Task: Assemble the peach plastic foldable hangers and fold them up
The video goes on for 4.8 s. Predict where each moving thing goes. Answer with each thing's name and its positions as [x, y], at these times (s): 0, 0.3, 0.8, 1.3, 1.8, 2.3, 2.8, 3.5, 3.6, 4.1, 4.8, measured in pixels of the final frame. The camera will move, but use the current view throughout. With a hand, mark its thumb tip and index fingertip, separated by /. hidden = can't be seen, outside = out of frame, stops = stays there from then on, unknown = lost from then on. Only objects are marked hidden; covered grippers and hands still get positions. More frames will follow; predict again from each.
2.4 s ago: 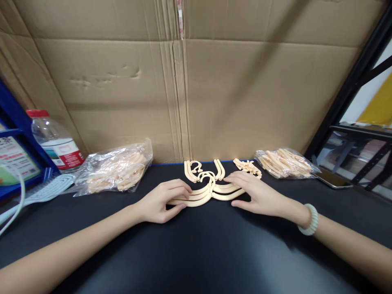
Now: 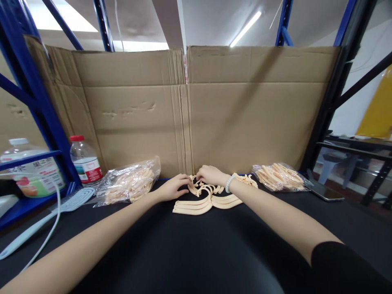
curved peach hanger arm: [191, 189] [190, 190] [189, 190] [184, 179] [193, 213] [191, 198] [189, 200] [190, 205] [190, 205] [192, 207] [190, 203]
peach hanger hook: [195, 178] [194, 178] [196, 177] [203, 164] [216, 195] [214, 193] [218, 192] [215, 194] stops
left hand: [188, 190]/[193, 189] [185, 190]/[192, 190] [185, 188]/[190, 190] [178, 184]/[186, 184] [199, 204]/[198, 201] [198, 199]/[197, 199] [198, 203]/[193, 202] [201, 206]/[195, 208] [201, 207]/[195, 209] [202, 209]/[196, 211] [201, 206]/[195, 206]
right hand: [197, 180]/[198, 179] [193, 184]/[193, 180] [197, 179]/[198, 178] [203, 163]/[204, 167] [219, 190]/[215, 192] [212, 202]/[222, 198] [210, 205]/[211, 204] [211, 201]/[210, 204] [211, 201]/[210, 205] [210, 201]/[211, 204] [210, 207]/[212, 209]

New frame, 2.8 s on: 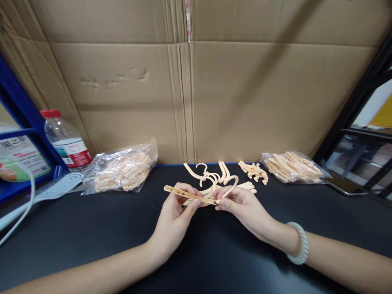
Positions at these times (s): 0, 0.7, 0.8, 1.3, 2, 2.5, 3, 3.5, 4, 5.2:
curved peach hanger arm: [190, 196] [192, 202] [193, 202] [195, 204] [192, 199] [191, 202] [190, 198] [189, 194] [182, 197] [181, 201]
peach hanger hook: [232, 188] [226, 190] [226, 190] [225, 192] [227, 194] [216, 194] [214, 192] [232, 212] [226, 199] [210, 199]
curved peach hanger arm: [227, 172] [227, 172] [227, 172] [227, 172] [227, 172] [227, 172] [227, 172] [232, 171] [235, 173] [235, 176]
left hand: [202, 199]/[195, 197] [206, 203]/[198, 204] [206, 203]/[198, 205] [207, 205]/[200, 208] [206, 202]/[198, 201] [216, 214]/[207, 205] [216, 207]/[207, 202] [212, 204]/[200, 201] [210, 205]/[191, 201] [214, 214]/[209, 209]
right hand: [218, 201]/[218, 199] [219, 197]/[216, 199] [219, 197]/[216, 200] [218, 197]/[218, 199] [217, 204]/[218, 205] [215, 206]/[220, 206] [234, 179]/[224, 181] [234, 177]/[230, 181] [238, 173]/[233, 173] [228, 192]/[232, 165]

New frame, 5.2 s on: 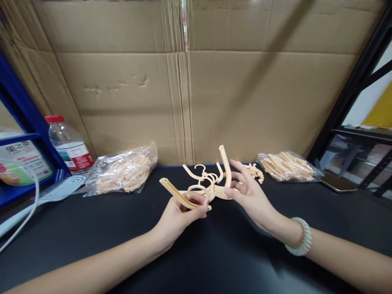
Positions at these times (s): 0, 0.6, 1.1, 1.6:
peach hanger hook: [207, 196] [199, 208] [206, 201] [210, 182]
curved peach hanger arm: [228, 173] [221, 192] [218, 195] [237, 191]
left hand: [211, 209]/[206, 206] [212, 217]/[211, 215] [210, 212]/[206, 211] [198, 193]/[188, 193]
right hand: [224, 189]/[228, 164] [214, 209]/[212, 204] [213, 215]/[212, 212] [240, 198]/[240, 191]

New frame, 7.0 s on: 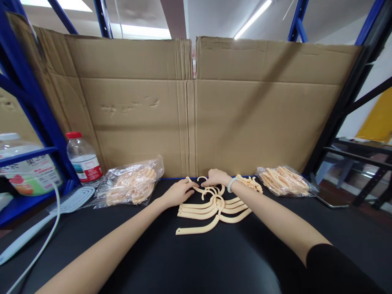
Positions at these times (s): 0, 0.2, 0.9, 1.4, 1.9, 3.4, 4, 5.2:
curved peach hanger arm: [194, 186] [194, 186] [188, 171] [206, 197] [199, 214] [199, 217] [199, 217] [194, 214]
peach hanger hook: [205, 179] [203, 179] [225, 182] [231, 205] [227, 212] [230, 217] [223, 217] [217, 212]
left hand: [193, 191]/[200, 188] [193, 190]/[199, 189] [185, 177]/[191, 176] [210, 205]/[206, 204] [205, 217]/[206, 214] [212, 220]/[206, 215] [220, 230]/[213, 225] [217, 225]/[210, 227]
right hand: [204, 180]/[207, 180] [202, 183]/[204, 183] [225, 189]/[228, 193] [226, 212]/[228, 213] [219, 220]/[215, 221] [218, 220]/[224, 226] [220, 220]/[219, 225] [228, 186]/[234, 189]

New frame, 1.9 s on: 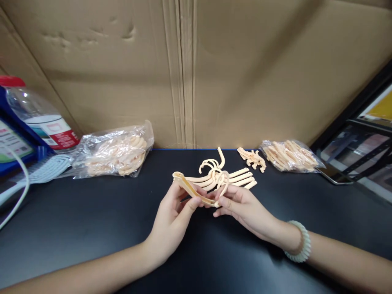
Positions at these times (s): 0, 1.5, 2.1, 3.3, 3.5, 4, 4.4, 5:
peach hanger hook: [225, 187] [227, 192] [220, 192] [213, 187] [213, 186] [214, 187] [213, 188] [206, 197]
curved peach hanger arm: [222, 158] [222, 158] [222, 158] [228, 161] [227, 162] [230, 164] [230, 176] [231, 186]
left hand: [200, 196]/[201, 192] [209, 200]/[202, 193] [218, 211]/[209, 203] [215, 207]/[206, 207] [216, 207]/[207, 206] [215, 207]/[206, 205] [215, 209]/[205, 203] [217, 212]/[208, 206]
right hand: [217, 200]/[212, 199] [217, 200]/[222, 205] [220, 201]/[216, 204] [227, 159]/[233, 162] [226, 165]/[236, 167] [231, 171]/[235, 177] [223, 194]/[220, 192] [218, 205]/[215, 199]

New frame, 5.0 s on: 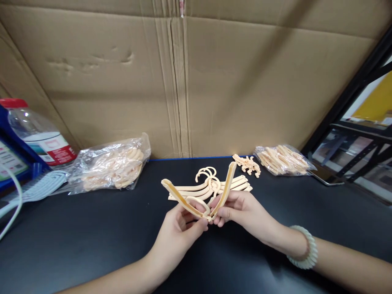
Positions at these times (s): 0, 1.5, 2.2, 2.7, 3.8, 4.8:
stack of peach plastic hangers: [209, 185] [209, 185] [209, 185] [209, 185] [207, 178] [207, 172]
curved peach hanger arm: [196, 205] [196, 205] [196, 205] [191, 211] [187, 190] [187, 181]
peach hanger hook: [216, 184] [216, 184] [216, 184] [216, 184] [211, 170] [211, 165]
curved peach hanger arm: [235, 204] [235, 204] [235, 204] [235, 204] [226, 186] [226, 181]
curved peach hanger arm: [183, 203] [187, 202] [190, 207] [189, 209] [186, 194] [186, 185]
peach hanger hook: [204, 206] [213, 198] [229, 194] [229, 195] [211, 175] [210, 168]
curved peach hanger arm: [225, 193] [230, 195] [238, 204] [239, 204] [224, 192] [223, 184]
left hand: [213, 219]/[204, 214] [213, 218]/[210, 216] [179, 181]/[171, 184] [215, 246]/[220, 228] [209, 240]/[213, 206] [203, 225]/[212, 201]
right hand: [214, 213]/[211, 207] [213, 218]/[212, 214] [245, 201]/[247, 195] [245, 202]/[248, 198] [232, 192]/[226, 175] [220, 194]/[223, 170]

